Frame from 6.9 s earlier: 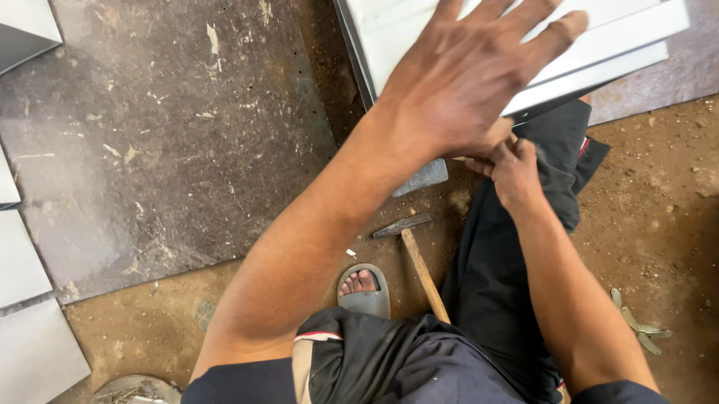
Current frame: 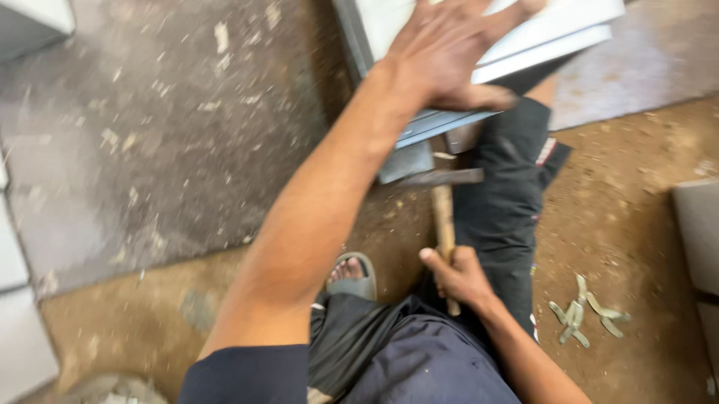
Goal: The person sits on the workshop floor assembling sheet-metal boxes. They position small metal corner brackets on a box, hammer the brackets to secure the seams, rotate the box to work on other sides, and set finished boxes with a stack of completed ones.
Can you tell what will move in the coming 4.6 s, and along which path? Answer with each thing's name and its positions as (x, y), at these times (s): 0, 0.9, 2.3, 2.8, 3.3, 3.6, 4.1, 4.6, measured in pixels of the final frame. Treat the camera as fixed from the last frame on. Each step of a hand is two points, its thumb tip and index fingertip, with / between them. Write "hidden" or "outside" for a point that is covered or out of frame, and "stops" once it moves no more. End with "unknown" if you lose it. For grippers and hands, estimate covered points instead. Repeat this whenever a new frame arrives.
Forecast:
open sheet-metal box: hidden (181, 123) (158, 205) stops
wooden-handled hammer: (444, 219) (410, 233) (417, 227) (418, 227) (418, 230) (415, 228) (396, 235) (396, 235)
L-shaped metal corner bracket: hidden hidden (159, 400) (236, 338) (211, 337) (206, 318) (350, 225) (342, 219)
right hand: (428, 251)/(438, 273) (397, 249)/(414, 259) (415, 251)/(437, 259) (415, 250)/(439, 257) (414, 249)/(438, 254) (411, 247)/(429, 237) (369, 225)/(356, 228) (355, 218)/(349, 222)

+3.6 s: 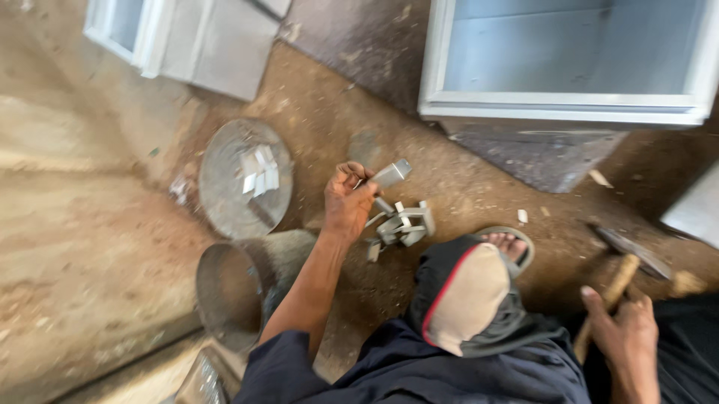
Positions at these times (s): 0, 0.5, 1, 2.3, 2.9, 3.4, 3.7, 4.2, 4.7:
open sheet-metal box: (567, 65) (567, 65) (567, 65) outside outside outside outside outside outside
wooden-handled hammer: (618, 283) (662, 299) (662, 299) (616, 293) outside outside outside outside (631, 257)
L-shaped metal corner bracket: (389, 175) (615, 238) (623, 228) outside outside outside outside outside outside
left hand: (374, 188)/(363, 174) (582, 232)/(591, 222) (604, 239)/(606, 226) (655, 125)/outside (707, 95)/outside (705, 90)/outside (708, 85)/outside outside (714, 68)/outside
right hand: (586, 289)/(613, 300) (624, 254)/(598, 240) (625, 235)/(604, 230) (584, 283)/(579, 307) outside/(683, 207) (704, 178)/(631, 192) (670, 161)/(613, 177) (687, 158)/(621, 179) (593, 267)/(575, 292)

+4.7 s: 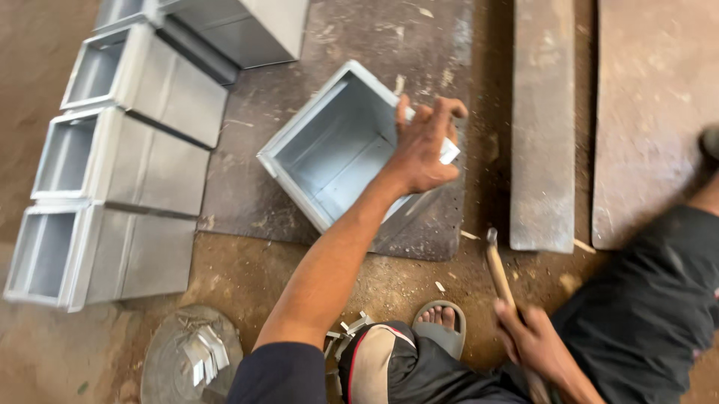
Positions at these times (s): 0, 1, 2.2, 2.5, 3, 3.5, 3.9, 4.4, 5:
open sheet-metal box: (354, 151) (392, 190) (470, 134) (495, 140) (508, 145) (511, 157) (507, 159) stops
wooden-handled hammer: (503, 286) (514, 328) (514, 328) (514, 328) (514, 328) (560, 300) (578, 253) (572, 249) (574, 249)
L-shaped metal corner bracket: (449, 150) hidden (602, 161) (633, 166) hidden hidden hidden hidden hidden
left hand: (450, 166)/(463, 115) (507, 219)/(539, 163) (528, 174)/(604, 132) (576, 184)/(640, 139) (678, 168)/(650, 142) (693, 149)/(649, 160) (695, 148)/(655, 149) (693, 148)/(647, 158) (702, 145)/(665, 147)
right hand: (500, 305)/(505, 332) (511, 198)/(524, 192) (555, 229)/(560, 214) (567, 226)/(577, 211) (544, 284)/(570, 269) (548, 325)/(565, 347) (581, 277)/(576, 305) (575, 274)/(576, 302) (577, 274)/(581, 302)

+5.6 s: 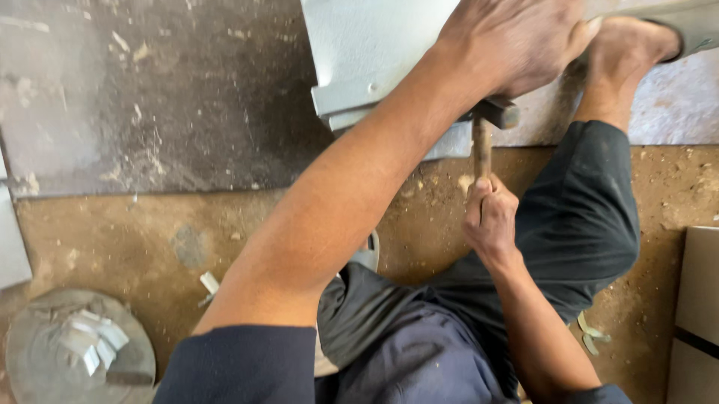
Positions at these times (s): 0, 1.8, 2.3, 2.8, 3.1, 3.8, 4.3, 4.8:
open sheet-metal box: (399, 50) (397, 50) (395, 62) (398, 54) (400, 43) (395, 10) (395, 18) (401, 20)
wooden-handled hammer: (483, 151) (467, 151) (481, 154) (465, 170) (427, 225) stops
L-shaped metal corner bracket: hidden hidden hidden hidden hidden (490, 50) (509, 45) (509, 61)
left hand: (591, 20)/(553, 26) (580, 15)/(554, 21) (566, 28)/(559, 28) (586, 18)/(565, 18) (570, 26)/(551, 22) (326, 142)/(284, 111) (357, 134)/(333, 105) (331, 124)/(310, 83)
right hand: (478, 172)/(476, 194) (471, 175)/(471, 199) (477, 175)/(473, 195) (472, 198)/(464, 225) (426, 243)/(440, 252) (491, 103)/(493, 92) (506, 90)/(507, 70) (494, 110)/(500, 85)

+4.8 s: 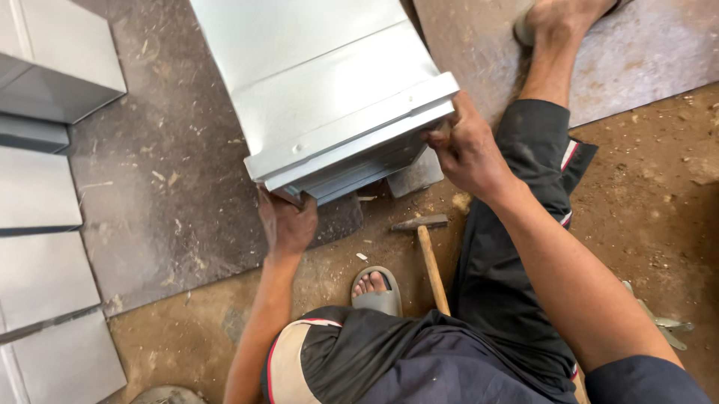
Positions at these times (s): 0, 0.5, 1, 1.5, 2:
open sheet-metal box: (331, 95) (478, 72) (469, 70) (457, 67) (462, 67)
wooden-handled hammer: (429, 258) (429, 258) (432, 257) (407, 257) (411, 261)
L-shaped metal corner bracket: (434, 91) (585, 33) (565, 22) (551, 7) (555, 5)
left hand: (310, 190)/(281, 165) (439, 123)/(480, 42) (435, 114)/(495, 28) (446, 108)/(493, 15) (465, 98)/(498, 8)
right hand: (436, 135)/(432, 113) (487, 126)/(480, 127) (423, 260)/(436, 271) (384, 242)/(403, 257) (385, 238)/(385, 239)

